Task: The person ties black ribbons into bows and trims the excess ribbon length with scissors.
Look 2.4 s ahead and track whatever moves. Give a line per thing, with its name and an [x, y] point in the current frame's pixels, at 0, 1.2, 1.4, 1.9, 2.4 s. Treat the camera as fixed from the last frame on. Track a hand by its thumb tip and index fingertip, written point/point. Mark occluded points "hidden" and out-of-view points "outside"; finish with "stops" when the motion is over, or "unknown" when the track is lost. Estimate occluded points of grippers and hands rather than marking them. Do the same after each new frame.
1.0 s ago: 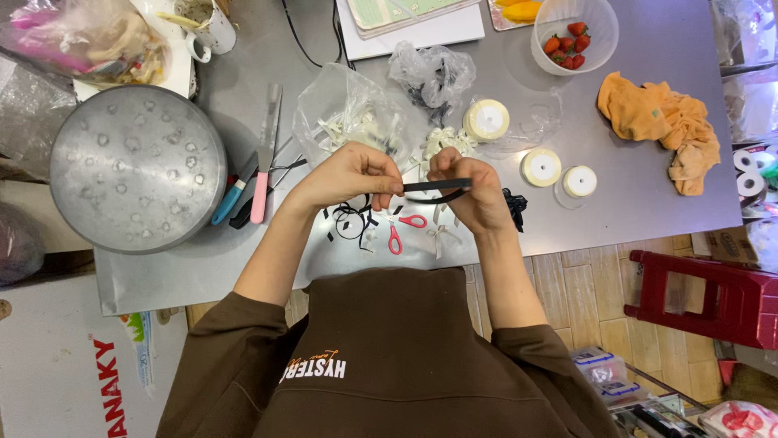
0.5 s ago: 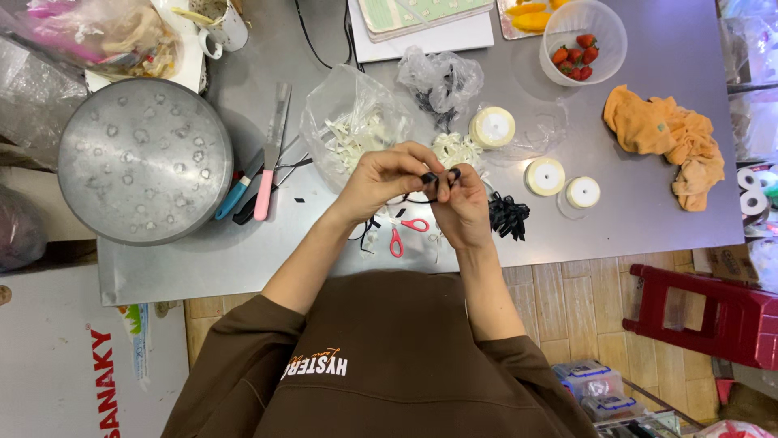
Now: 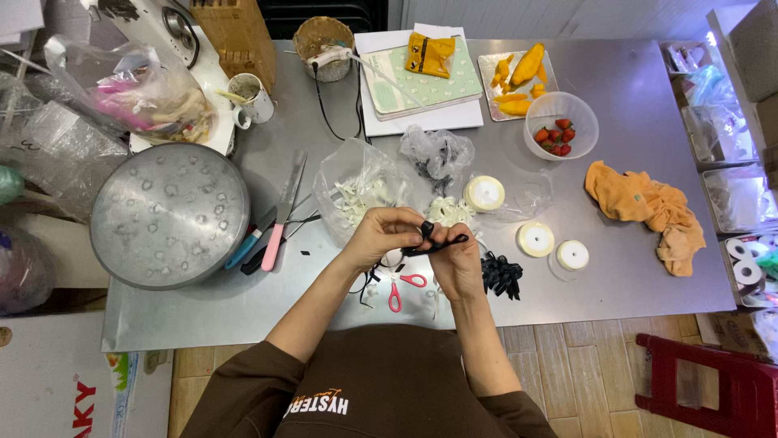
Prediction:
black ribbon: [430, 241] [427, 249] [427, 252] [422, 259] [425, 265]
left hand: [416, 239]/[422, 227] [420, 256]/[429, 243] [420, 255]/[429, 242] [415, 250]/[408, 229] [417, 259]/[405, 236]
right hand: [458, 244]/[451, 238] [432, 250]/[425, 246] [434, 255]/[425, 248] [437, 253]/[433, 247] [427, 271]/[433, 259]

